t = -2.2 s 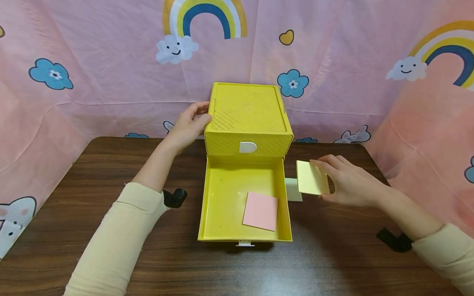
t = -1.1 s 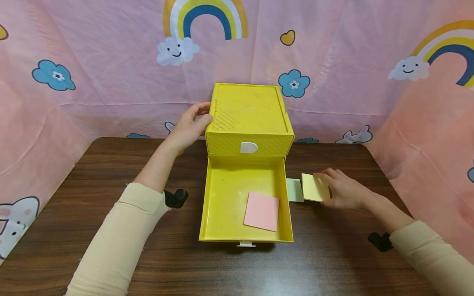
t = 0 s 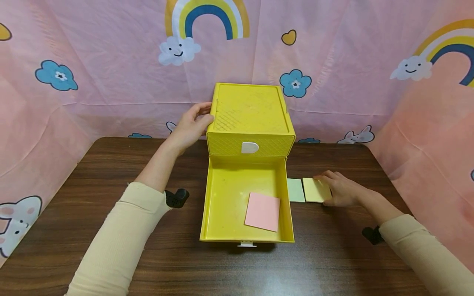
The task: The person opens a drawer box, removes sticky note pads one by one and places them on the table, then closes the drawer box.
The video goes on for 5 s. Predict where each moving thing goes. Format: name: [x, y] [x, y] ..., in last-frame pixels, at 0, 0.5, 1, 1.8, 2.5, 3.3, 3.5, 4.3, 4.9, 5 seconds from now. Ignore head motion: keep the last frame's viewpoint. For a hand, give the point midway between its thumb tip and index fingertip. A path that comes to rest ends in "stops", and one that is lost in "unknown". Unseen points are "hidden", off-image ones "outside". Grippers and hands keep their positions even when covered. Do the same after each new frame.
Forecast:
right hand: [310, 190] [310, 191] [309, 191] [307, 190] [308, 190] [308, 182] [309, 179] [298, 175] [285, 181] [282, 183]

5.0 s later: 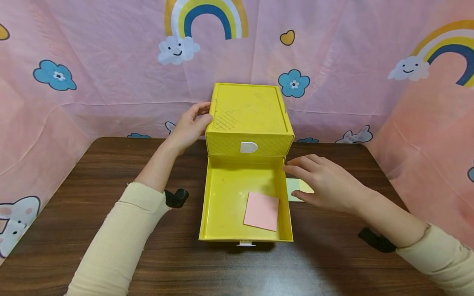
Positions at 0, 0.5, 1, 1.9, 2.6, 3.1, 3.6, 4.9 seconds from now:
pink sticky note pad: [261, 211] [261, 211] [261, 211] [261, 211] [258, 213] [258, 213] [259, 212] [253, 203]
right hand: [281, 183] [266, 192] [249, 203] [241, 213] [239, 212] [237, 212] [238, 210] [233, 201]

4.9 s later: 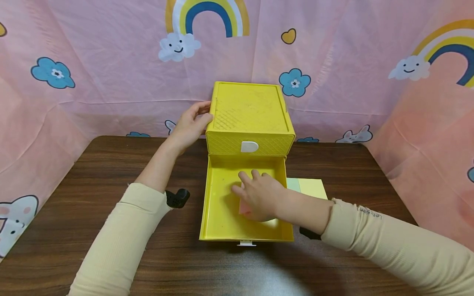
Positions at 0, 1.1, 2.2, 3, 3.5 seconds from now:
pink sticky note pad: [254, 203] [271, 187] [307, 179] [322, 184] [330, 183]
right hand: [234, 201] [252, 187] [286, 178] [300, 177] [310, 176]

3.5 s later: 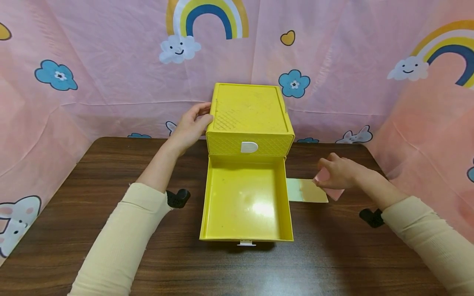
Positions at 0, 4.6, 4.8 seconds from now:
pink sticky note pad: [330, 183] [335, 192] [335, 192]
right hand: [309, 176] [323, 176] [323, 173]

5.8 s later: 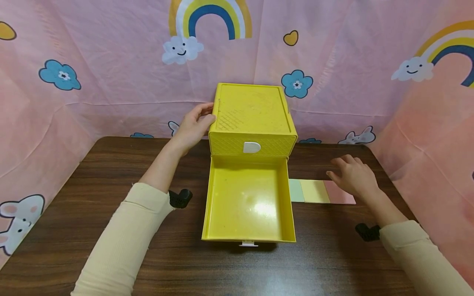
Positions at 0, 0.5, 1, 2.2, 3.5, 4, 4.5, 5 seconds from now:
right hand: [322, 168] [315, 168] [304, 169] [274, 186] [238, 241] [233, 252] [235, 248] [240, 247]

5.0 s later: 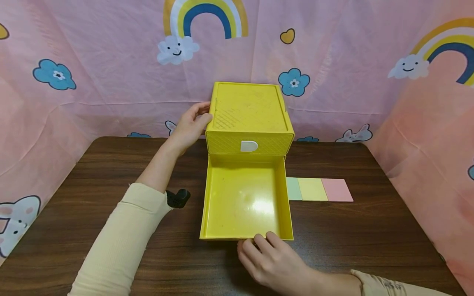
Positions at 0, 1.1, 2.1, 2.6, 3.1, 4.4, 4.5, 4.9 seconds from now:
yellow plastic drawer: [246, 201] [246, 200] [248, 190] [248, 185] [248, 179] [247, 170] stops
right hand: [237, 246] [238, 242] [245, 220] [244, 208] [242, 196] [238, 174] [239, 172] [240, 167]

